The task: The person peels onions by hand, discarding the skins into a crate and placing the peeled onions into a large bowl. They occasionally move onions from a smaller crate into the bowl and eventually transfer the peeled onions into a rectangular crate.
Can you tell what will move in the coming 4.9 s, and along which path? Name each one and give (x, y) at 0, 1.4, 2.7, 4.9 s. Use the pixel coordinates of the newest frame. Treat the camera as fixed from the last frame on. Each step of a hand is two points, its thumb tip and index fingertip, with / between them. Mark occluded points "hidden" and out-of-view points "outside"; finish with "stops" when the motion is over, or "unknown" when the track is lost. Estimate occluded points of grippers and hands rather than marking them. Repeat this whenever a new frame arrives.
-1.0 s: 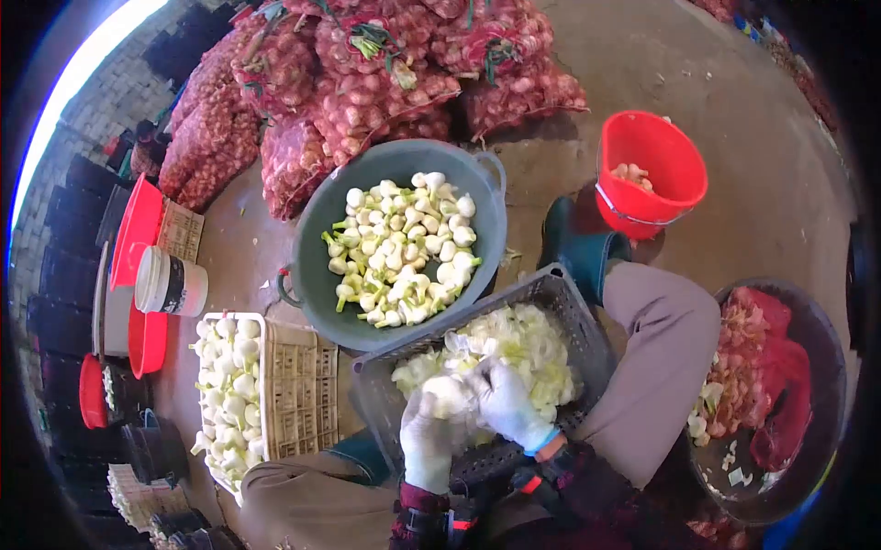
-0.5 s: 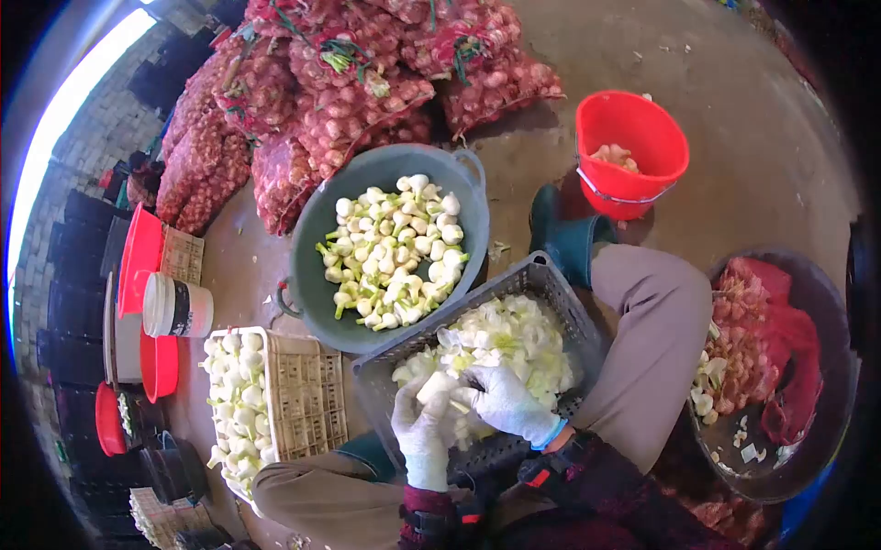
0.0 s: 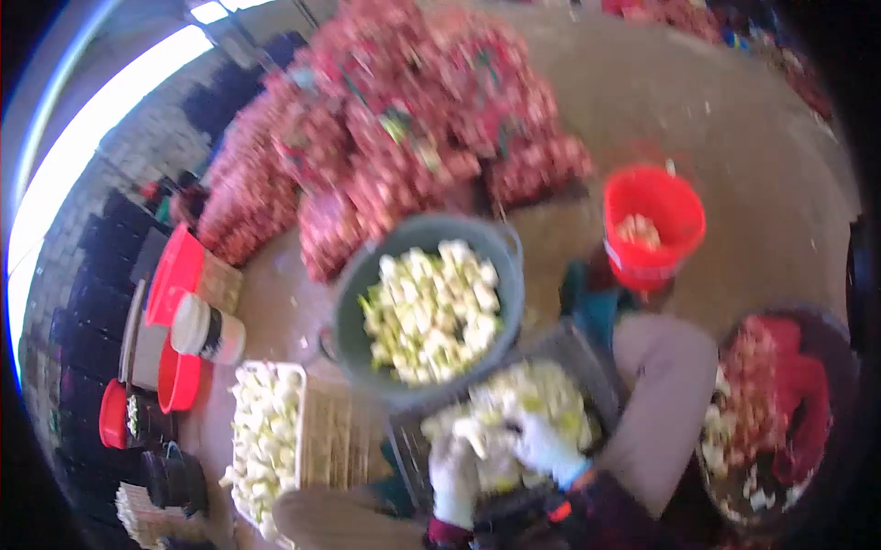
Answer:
white onion with short stem: (468, 430) (424, 433) hidden hidden
left hand: (459, 440)/(458, 426) (424, 445)/(433, 430) (273, 425)/(262, 418) unknown
right hand: (494, 439)/(499, 423) (506, 423)/(513, 414) (506, 414)/(505, 409) unknown

